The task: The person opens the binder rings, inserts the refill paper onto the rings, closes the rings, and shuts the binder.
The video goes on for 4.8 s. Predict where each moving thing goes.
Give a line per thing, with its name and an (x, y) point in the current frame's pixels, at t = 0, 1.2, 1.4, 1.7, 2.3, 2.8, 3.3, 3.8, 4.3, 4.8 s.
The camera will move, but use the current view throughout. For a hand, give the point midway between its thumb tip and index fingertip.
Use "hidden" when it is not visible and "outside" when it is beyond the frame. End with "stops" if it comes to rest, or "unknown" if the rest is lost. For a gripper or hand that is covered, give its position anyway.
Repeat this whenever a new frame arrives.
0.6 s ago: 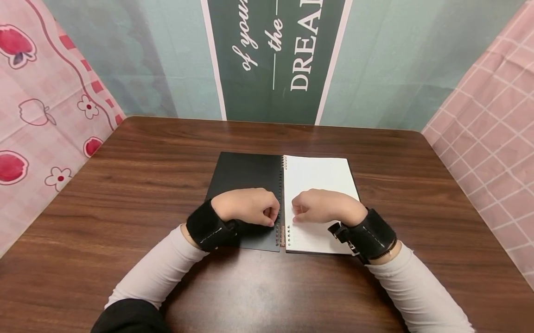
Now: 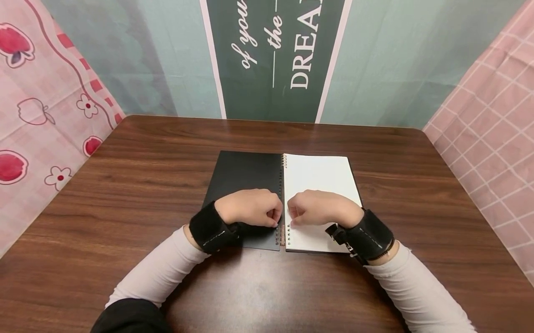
left hand: (278, 227) (279, 227) (280, 227) (282, 226) (283, 228) (283, 228) (284, 229) (285, 229) (283, 230) (276, 242)

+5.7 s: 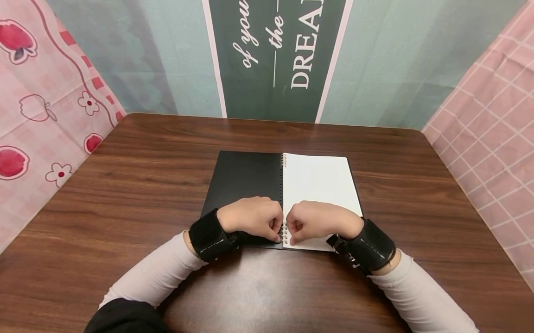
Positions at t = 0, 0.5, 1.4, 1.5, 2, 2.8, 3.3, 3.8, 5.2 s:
left hand: (280, 243) (281, 243) (276, 241) (275, 239) (275, 234) (250, 224) (234, 225) (228, 224) (220, 229)
right hand: (302, 244) (299, 245) (303, 237) (303, 234) (303, 226) (303, 206) (306, 191) (315, 173) (336, 166)

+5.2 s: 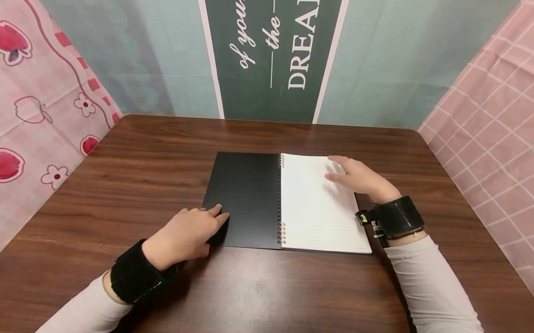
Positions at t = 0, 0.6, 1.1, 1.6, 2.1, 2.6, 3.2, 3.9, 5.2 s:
left hand: (218, 230) (224, 226) (227, 224) (219, 231) (220, 231) (213, 228) (200, 227) (203, 229) (217, 214)

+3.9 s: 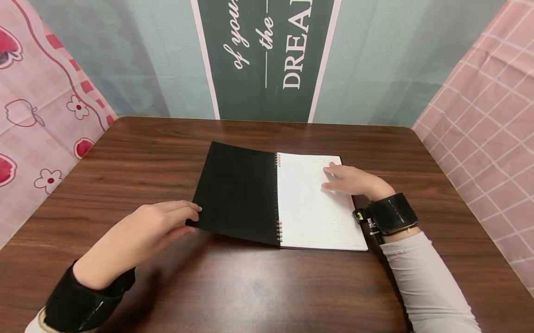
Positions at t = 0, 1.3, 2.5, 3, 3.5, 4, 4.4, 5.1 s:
black ring binder with lined paper: (278, 198) (284, 197) (288, 195) (291, 195) (294, 194) (296, 194) (298, 193) (305, 191)
left hand: (198, 231) (211, 215) (238, 210) (247, 208) (254, 208) (262, 208) (271, 207) (289, 207)

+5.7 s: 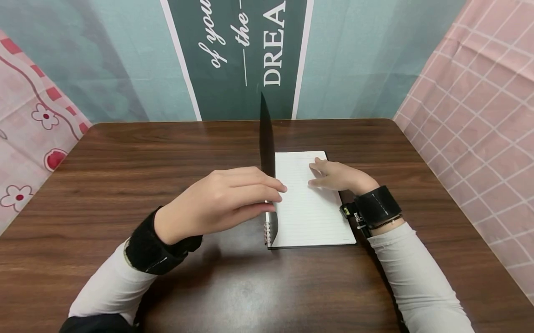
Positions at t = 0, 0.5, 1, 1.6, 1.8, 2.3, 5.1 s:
black ring binder with lined paper: (289, 191) (289, 189) (293, 188) (295, 187) (296, 186) (298, 186) (306, 187)
left hand: (280, 207) (295, 207) (311, 208) (319, 208) (324, 208) (331, 210) (359, 224)

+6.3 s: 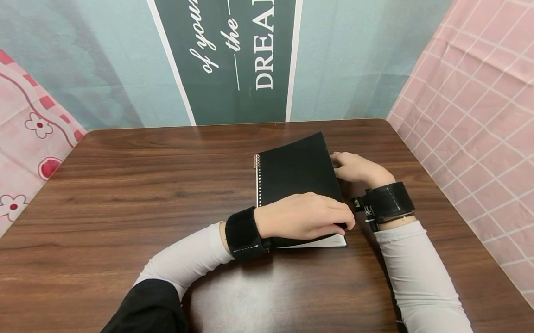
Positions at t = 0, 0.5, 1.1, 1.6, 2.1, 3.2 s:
left hand: (352, 234) (355, 237) (355, 239) (354, 242) (352, 243) (351, 250)

